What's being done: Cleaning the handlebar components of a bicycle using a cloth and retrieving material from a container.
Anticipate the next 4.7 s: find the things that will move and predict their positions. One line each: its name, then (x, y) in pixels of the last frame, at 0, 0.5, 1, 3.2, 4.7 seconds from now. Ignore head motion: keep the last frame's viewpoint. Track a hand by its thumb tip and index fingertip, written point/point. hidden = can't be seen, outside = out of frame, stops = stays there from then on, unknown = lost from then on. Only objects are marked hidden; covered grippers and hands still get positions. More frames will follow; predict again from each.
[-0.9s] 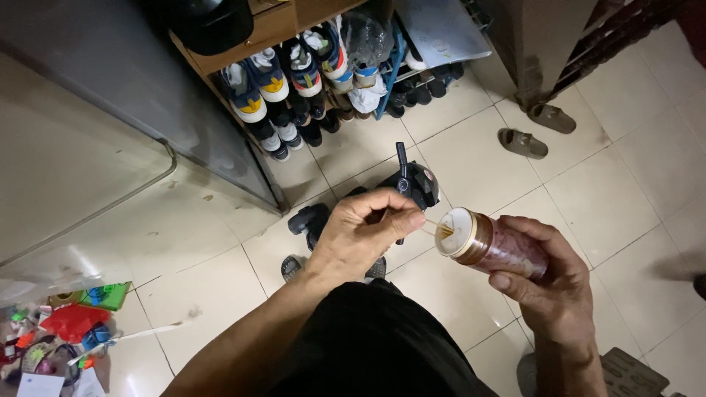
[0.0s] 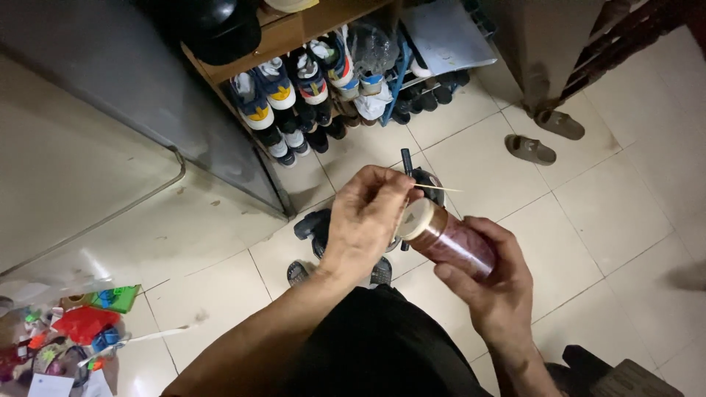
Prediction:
reddish toothpick container with cream lid: (448, 240) (445, 257) (436, 258) hidden hidden
wooden toothpick: (436, 187) (459, 212) (448, 209) (197, 290) outside
left hand: (407, 182)/(406, 183) (436, 205)/(434, 203) (424, 200)/(424, 198) (159, 292)/(167, 298) (615, 395)/outside
right hand: (438, 273)/(468, 224) (473, 228)/(429, 241) (438, 273)/(431, 221) unknown

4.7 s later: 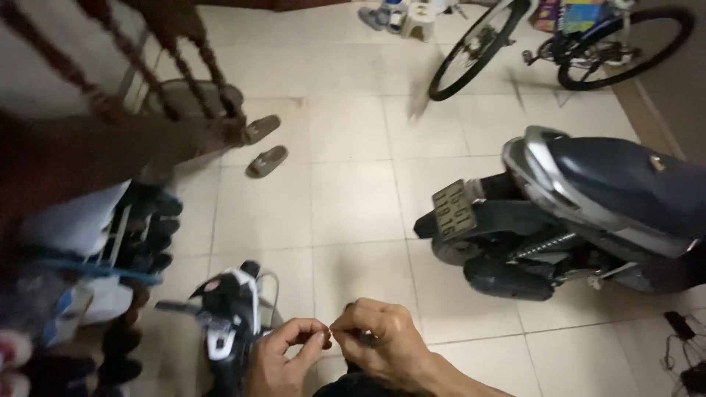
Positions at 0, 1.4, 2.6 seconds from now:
wooden toothpick: (331, 331) (450, 77) outside
left hand: (320, 337)/(327, 339) (446, 78)/(446, 81) outside
right hand: (339, 333)/(334, 336) (455, 79)/(453, 78) outside

